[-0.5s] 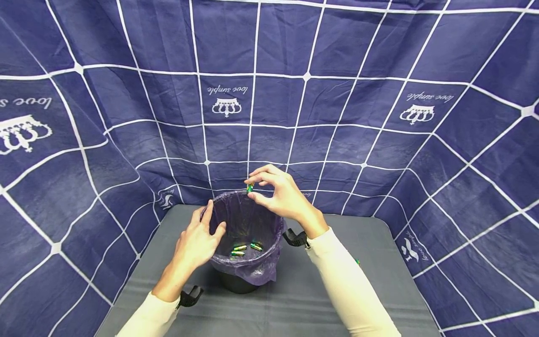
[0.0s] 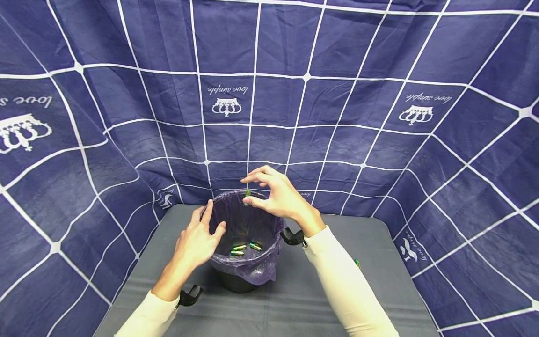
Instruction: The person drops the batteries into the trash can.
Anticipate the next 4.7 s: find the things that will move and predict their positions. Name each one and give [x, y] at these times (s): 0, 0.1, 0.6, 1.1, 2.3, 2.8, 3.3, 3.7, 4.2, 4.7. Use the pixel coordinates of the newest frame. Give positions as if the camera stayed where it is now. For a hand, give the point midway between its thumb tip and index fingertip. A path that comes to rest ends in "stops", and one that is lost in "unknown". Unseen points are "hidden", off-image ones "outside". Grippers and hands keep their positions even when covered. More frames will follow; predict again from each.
green and gold battery: [248, 193] [246, 228] [246, 254] stops
green and gold battery: [358, 263] [358, 263] [358, 263] [358, 263] [358, 263] [358, 263] [359, 267] [355, 266] [345, 252] [334, 235]
right hand: [239, 192] [240, 195] [259, 197] [287, 205] [345, 249] [352, 272] [355, 274] [351, 273] [342, 257] [332, 240]

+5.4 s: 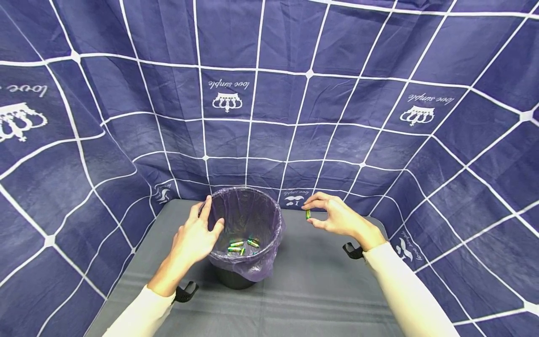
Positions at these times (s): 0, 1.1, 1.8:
green and gold battery: [308, 213] [251, 202] [241, 206]
right hand: [304, 217] [244, 204] [232, 208]

